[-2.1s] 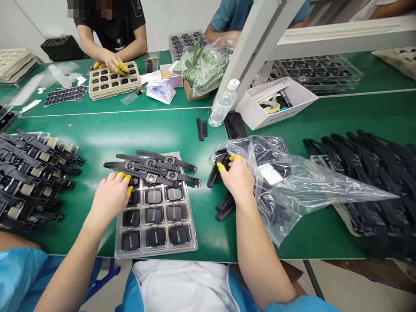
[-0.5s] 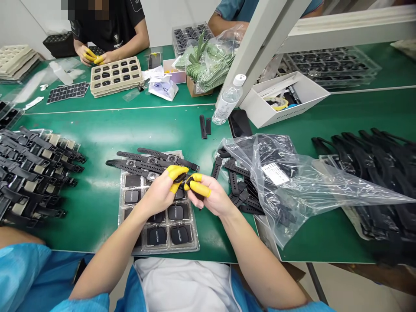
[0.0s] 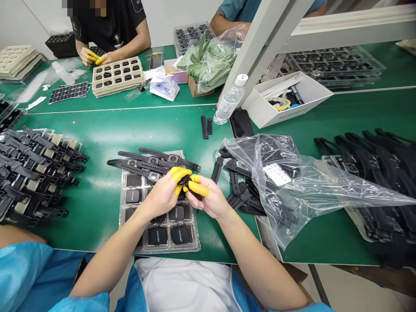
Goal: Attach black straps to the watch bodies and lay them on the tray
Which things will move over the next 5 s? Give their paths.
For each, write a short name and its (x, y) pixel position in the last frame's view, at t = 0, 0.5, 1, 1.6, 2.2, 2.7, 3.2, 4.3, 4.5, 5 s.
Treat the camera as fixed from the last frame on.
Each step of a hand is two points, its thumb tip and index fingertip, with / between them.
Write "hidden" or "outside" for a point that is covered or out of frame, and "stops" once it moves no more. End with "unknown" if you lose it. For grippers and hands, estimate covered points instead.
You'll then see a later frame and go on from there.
black square watch body: (183, 180) (183, 180) (176, 178) (154, 171) (183, 182) (181, 185) (187, 180) (133, 180) stops
pair of black watch straps: (196, 192) (197, 190) (198, 190) (161, 175) (187, 195) (188, 193) (190, 190) (141, 181) stops
pair of black watch straps: hidden hidden hidden hidden hidden hidden hidden (221, 164) (217, 162) (208, 172)
left hand: (179, 183)/(193, 171) (184, 188)/(189, 176) (185, 182)/(183, 176) (139, 154)/(134, 158) (176, 186)/(192, 173) (183, 189)/(192, 173) (179, 185)/(190, 169) (123, 173)/(120, 173) (153, 188)/(151, 187) (174, 194)/(174, 196)
right hand: (190, 181)/(188, 188) (188, 178)/(190, 188) (190, 179)/(188, 189) (188, 185)/(193, 192) (185, 185)/(187, 190) (188, 181)/(193, 192) (190, 182)/(190, 184) (217, 170)/(218, 165) (214, 166)/(219, 154) (203, 167)/(203, 166)

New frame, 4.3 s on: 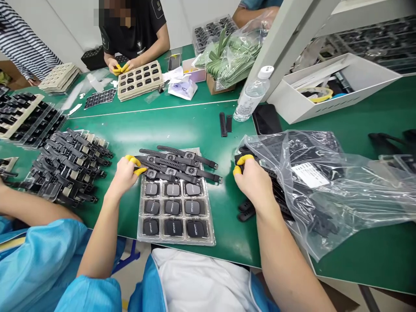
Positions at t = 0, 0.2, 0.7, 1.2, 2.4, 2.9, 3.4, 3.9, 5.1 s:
black square watch body: (193, 189) (193, 189) (194, 186) (197, 175) (192, 174) (194, 171) (199, 175) (199, 180) (192, 186)
pair of black watch straps: (240, 162) (236, 160) (226, 168) (210, 189) (214, 189) (200, 184) (201, 187) (203, 187) (200, 190)
left hand: (143, 167)/(140, 168) (170, 182)/(168, 181) (190, 189)/(190, 191) (195, 179)/(207, 167) (200, 177)/(199, 171) (192, 168)/(195, 159) (195, 178)/(208, 167) (198, 184)/(207, 173) (171, 190)/(171, 189)
right hand: (237, 168)/(238, 163) (232, 163)/(238, 152) (220, 163)/(221, 163) (201, 180)/(201, 187) (204, 175)/(202, 182) (202, 178)/(204, 182) (202, 179)/(206, 183) (201, 180)/(206, 184) (249, 167)/(249, 161)

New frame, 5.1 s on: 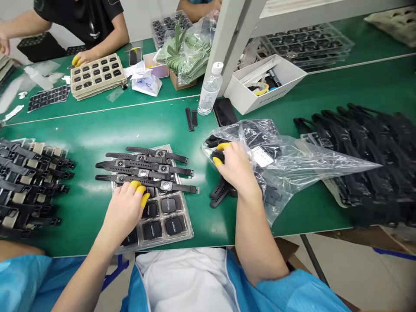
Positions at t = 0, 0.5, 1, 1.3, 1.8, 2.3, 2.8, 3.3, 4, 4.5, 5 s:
black square watch body: (147, 192) (145, 191) (170, 175) (170, 175) (172, 177) (171, 176) (172, 176) (173, 178) (147, 169) (171, 177) (173, 178)
pair of black watch straps: (219, 156) (215, 148) (182, 187) (181, 184) (182, 185) (183, 185) (183, 183) (184, 184) (154, 173) (178, 186) (175, 186)
left hand: (145, 194)/(146, 193) (145, 192)/(145, 191) (166, 177)/(179, 165) (166, 176)/(177, 165) (169, 182)/(177, 168) (162, 179)/(176, 167) (168, 181)/(177, 165) (169, 182)/(177, 170) (132, 156)/(130, 156) (164, 179)/(178, 166) (169, 181)/(178, 167)
right hand: (215, 159)/(214, 153) (211, 150)/(210, 147) (172, 181)/(174, 185) (174, 178)/(176, 181) (173, 177)/(179, 182) (175, 176)/(179, 179) (175, 174)/(180, 178) (173, 174)/(181, 181) (172, 182)/(176, 192) (170, 181)/(173, 185) (173, 176)/(179, 181)

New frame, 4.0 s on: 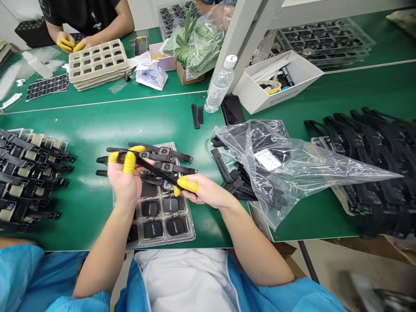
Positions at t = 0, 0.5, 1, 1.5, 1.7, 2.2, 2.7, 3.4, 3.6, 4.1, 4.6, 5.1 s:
black square watch body: (150, 167) (174, 176) (176, 177) (163, 175) (147, 178) (150, 189) (149, 189) hidden hidden hidden hidden hidden
black square watch body: (124, 193) (124, 193) (124, 193) (124, 193) (124, 193) (126, 194) (128, 195) (171, 173) (173, 175) (173, 178) (172, 182) (159, 180)
pair of black watch straps: (157, 172) (181, 185) (179, 185) (172, 177) (156, 180) (159, 190) (124, 186) stops
pair of black watch straps: hidden hidden hidden hidden hidden hidden (215, 153) (185, 188) (186, 188) (181, 188) (182, 192) (187, 191)
left hand: (135, 153)/(132, 153) (167, 178)/(183, 165) (173, 181)/(183, 166) (154, 180)/(165, 161) (127, 182)/(136, 179) (128, 188)/(126, 188) (122, 197)/(123, 197) (169, 175)/(180, 163) (166, 180)/(182, 166) (175, 183)/(181, 171) (170, 188)/(176, 178) (168, 180)/(167, 174)
right hand: (176, 182)/(180, 192) (175, 181)/(177, 184) (177, 176)/(183, 180) (175, 184)/(175, 181) (173, 188)/(172, 188) (182, 175)/(184, 174) (213, 157)/(215, 154) (176, 181)/(178, 185) (174, 181)/(176, 185) (176, 181)/(185, 191) (172, 181)/(178, 190) (176, 180)/(178, 188)

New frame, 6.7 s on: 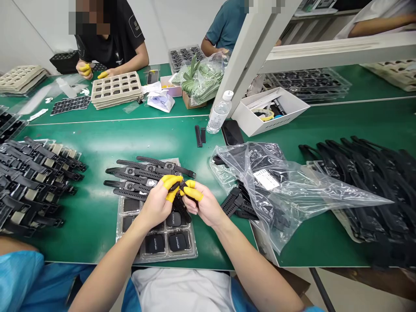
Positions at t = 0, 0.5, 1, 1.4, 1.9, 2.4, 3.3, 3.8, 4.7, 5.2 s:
black square watch body: (178, 185) (177, 187) (178, 188) (179, 188) (180, 191) (162, 192) (129, 204) (130, 208) stops
black square watch body: (175, 220) (175, 220) (175, 220) (175, 220) (175, 220) (175, 220) (175, 220) (177, 219) (189, 182) (190, 184)
pair of black watch straps: (181, 200) (181, 202) (181, 202) (180, 203) (182, 202) (167, 194) (139, 205) (140, 209) stops
pair of black watch straps: hidden hidden hidden hidden hidden hidden (229, 201) (228, 197) (193, 198) (194, 195)
left hand: (173, 190)/(182, 179) (173, 191)/(184, 179) (171, 192)/(185, 180) (174, 193)/(186, 179) (179, 197)/(188, 185) (138, 190)/(147, 188) (117, 197)/(115, 194) (178, 229)/(176, 229) (181, 188)/(193, 175) (182, 187)/(194, 177)
right hand: (182, 188)/(186, 194) (181, 190)/(185, 197) (182, 189)/(185, 195) (183, 187)/(187, 193) (181, 189)/(185, 197) (182, 197)/(182, 196) (230, 199)/(239, 194) (225, 190)/(238, 185) (185, 187)/(189, 195) (190, 184)/(194, 195)

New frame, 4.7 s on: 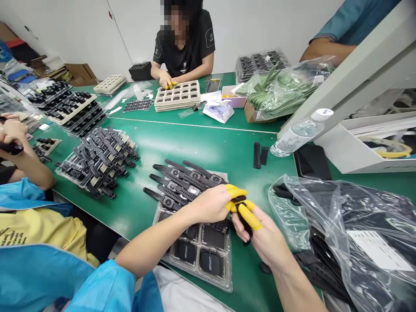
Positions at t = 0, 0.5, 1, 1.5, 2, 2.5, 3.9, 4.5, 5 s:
black square watch body: (238, 200) (239, 202) (238, 205) (241, 206) (241, 208) (236, 206) (237, 205) (239, 205) (241, 206)
pair of black watch straps: (244, 221) (246, 217) (248, 220) (251, 217) (253, 219) (245, 221) (240, 222) (241, 220) (246, 221)
left hand: (227, 203)/(246, 194) (229, 203)/(247, 197) (238, 209)/(242, 204) (240, 209)/(247, 198) (241, 211)/(246, 202) (238, 215)/(238, 206) (229, 208)/(249, 199) (239, 209)/(252, 198) (247, 213)/(255, 197)
right hand: (237, 205)/(237, 215) (244, 204)/(245, 218) (242, 205)/(248, 225) (246, 204)/(254, 225) (245, 208)/(256, 230) (240, 207)/(250, 232) (238, 207)/(240, 222) (246, 203)/(247, 217) (252, 206)/(247, 216)

